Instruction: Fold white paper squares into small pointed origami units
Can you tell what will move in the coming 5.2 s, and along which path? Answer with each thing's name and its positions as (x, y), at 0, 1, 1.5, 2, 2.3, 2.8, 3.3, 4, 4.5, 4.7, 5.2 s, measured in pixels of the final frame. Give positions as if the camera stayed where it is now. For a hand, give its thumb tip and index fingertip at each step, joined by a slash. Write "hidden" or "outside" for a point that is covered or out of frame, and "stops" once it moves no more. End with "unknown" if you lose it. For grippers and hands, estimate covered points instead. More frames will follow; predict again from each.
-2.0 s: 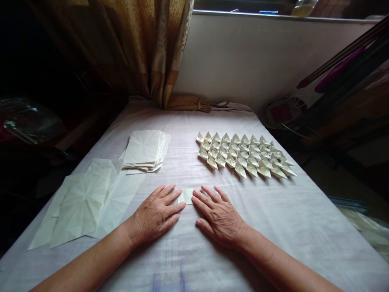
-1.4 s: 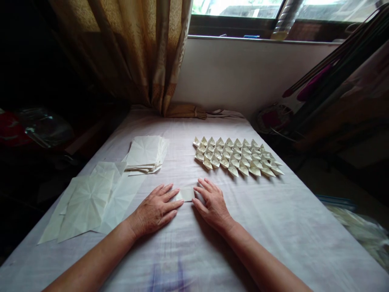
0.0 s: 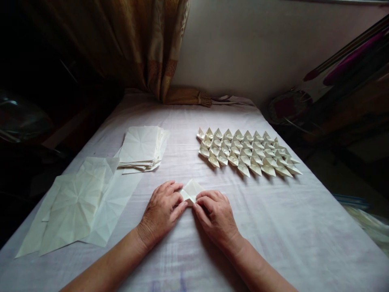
small folded white origami paper: (191, 192) (192, 191) (192, 191) (191, 191) (192, 191) (191, 193) (192, 192) (188, 206) (184, 202) stops
left hand: (184, 202)/(181, 205) (183, 199)/(180, 204) (183, 199)/(180, 203) (183, 199)/(181, 201) (183, 199)/(180, 200) (175, 201)/(177, 198) (190, 199)/(187, 207) (179, 220)/(187, 217) (176, 224)/(187, 216) stops
right hand: (196, 202)/(196, 207) (207, 202)/(197, 200) (200, 204)/(190, 200) (199, 205)/(190, 201) (198, 208)/(188, 202) (202, 211)/(193, 208) (203, 208)/(195, 199) (197, 221)/(193, 220) (196, 205)/(195, 211) (194, 204)/(194, 209) (193, 202)/(194, 208)

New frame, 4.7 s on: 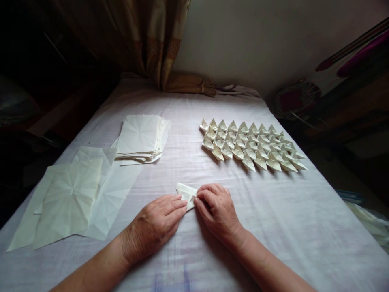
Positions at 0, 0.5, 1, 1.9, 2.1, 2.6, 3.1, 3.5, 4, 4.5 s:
small folded white origami paper: (188, 195) (188, 195) (187, 195) (187, 193) (189, 193) (190, 196) (189, 198) (190, 198) (192, 202) (193, 201)
left hand: (178, 217)/(190, 210) (179, 217)/(191, 210) (181, 218)/(191, 210) (182, 220)/(193, 210) (182, 221)/(193, 210) (175, 222)/(186, 218) (185, 210)/(188, 206) (188, 209)/(187, 201) (186, 209)/(186, 207) (184, 205)/(183, 208)
right hand: (198, 198)/(198, 204) (196, 197)/(198, 202) (197, 197)/(199, 202) (196, 200)/(198, 199) (197, 202)/(199, 198) (204, 198)/(203, 200) (196, 205)/(192, 204) (195, 210)/(193, 202) (201, 207)/(196, 204) (205, 199)/(202, 200)

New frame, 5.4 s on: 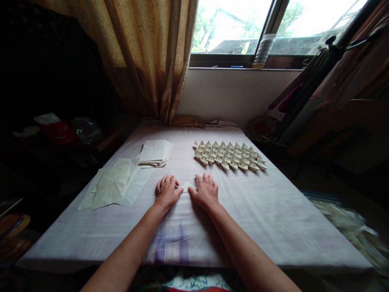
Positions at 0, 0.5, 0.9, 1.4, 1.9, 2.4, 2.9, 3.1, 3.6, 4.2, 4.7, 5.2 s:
small folded white origami paper: (185, 188) (187, 187) (187, 187) (188, 187) (188, 193) (194, 186) (186, 184) (185, 183) (185, 182) (188, 177) (188, 174) (188, 172)
left hand: (180, 189)/(178, 186) (175, 191)/(175, 189) (178, 192)/(179, 189) (177, 187)/(181, 187) (180, 188)/(184, 189) (184, 187)/(183, 183) (187, 179)/(187, 178) (187, 177)/(188, 176) (188, 177)/(190, 173) (186, 177)/(187, 170) (186, 171)/(184, 172) (187, 175)/(186, 173)
right hand: (190, 188)/(197, 176) (197, 187)/(201, 178) (196, 191)/(194, 186) (199, 190)/(193, 185) (192, 196)/(187, 195) (195, 185)/(193, 177) (194, 177)/(193, 171) (193, 175)/(190, 173) (193, 179)/(189, 173) (194, 175)/(192, 174) stops

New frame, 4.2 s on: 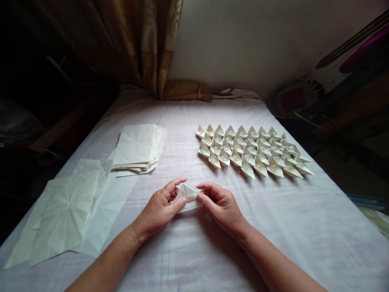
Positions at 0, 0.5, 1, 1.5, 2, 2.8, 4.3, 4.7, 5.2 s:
small folded white origami paper: (189, 198) (189, 196) (189, 191) (189, 190) (190, 190) (189, 192) (187, 199) (190, 199) (184, 203)
left hand: (186, 200)/(186, 181) (186, 195)/(183, 188) (187, 201)/(186, 191) (184, 197)/(185, 190) (184, 196)/(186, 190) (184, 197)/(188, 193) (168, 193)/(172, 192) (185, 218)/(192, 194) (177, 214)/(185, 196)
right hand: (199, 196)/(195, 190) (201, 196)/(198, 198) (199, 199)/(195, 193) (200, 198)/(195, 191) (200, 196)/(195, 192) (200, 196)/(195, 195) (202, 192)/(202, 197) (202, 192)/(201, 196) (188, 205)/(181, 198)

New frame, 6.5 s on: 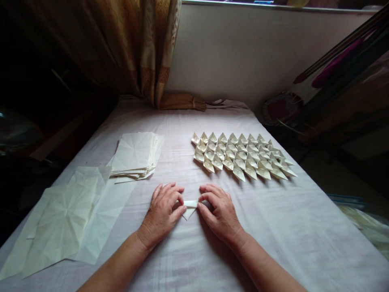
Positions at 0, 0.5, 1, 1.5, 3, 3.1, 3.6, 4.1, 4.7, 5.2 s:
small folded white origami paper: (190, 208) (188, 209) (193, 204) (198, 208) (193, 213) (190, 215) (194, 224) (195, 224) (192, 227) (203, 197)
left hand: (181, 206)/(182, 205) (183, 207)/(186, 202) (186, 205)/(188, 204) (192, 211)/(200, 208) (190, 208)/(192, 208) (191, 206)/(191, 212) (197, 212)/(192, 221) (193, 215)/(188, 226) (193, 219)/(191, 229) (192, 202)/(192, 203)
right hand: (201, 203)/(199, 202) (199, 207)/(199, 206) (203, 202)/(202, 204) (207, 204)/(206, 207) (200, 209)/(196, 211) (199, 210)/(195, 212) (197, 208)/(199, 214) (196, 211)/(199, 219) (198, 216)/(202, 223) (214, 190)/(218, 198)

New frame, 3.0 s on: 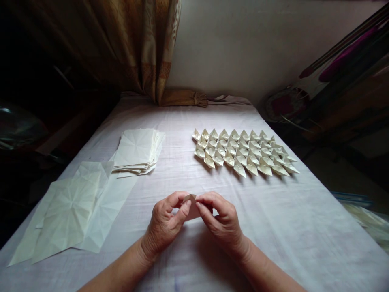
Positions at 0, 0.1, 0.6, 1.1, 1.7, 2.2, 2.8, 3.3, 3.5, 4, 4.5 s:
small folded white origami paper: (192, 208) (190, 209) (193, 218) (194, 218) (192, 221) (202, 193) (197, 196) (185, 199) stops
left hand: (189, 202)/(191, 203) (190, 201)/(191, 206) (196, 207)/(192, 215) (193, 209)/(188, 220) (192, 213)/(190, 223) (191, 196)/(192, 198) (189, 194)/(187, 198) (176, 197)/(171, 207) (171, 195)/(168, 199) (171, 196)/(174, 197) (167, 194)/(172, 196)
right hand: (199, 203)/(195, 205) (198, 204)/(194, 206) (197, 202)/(198, 208) (196, 206)/(198, 213) (197, 211)/(201, 217) (214, 185)/(218, 193) (210, 189)/(214, 197) (198, 195)/(198, 196) stops

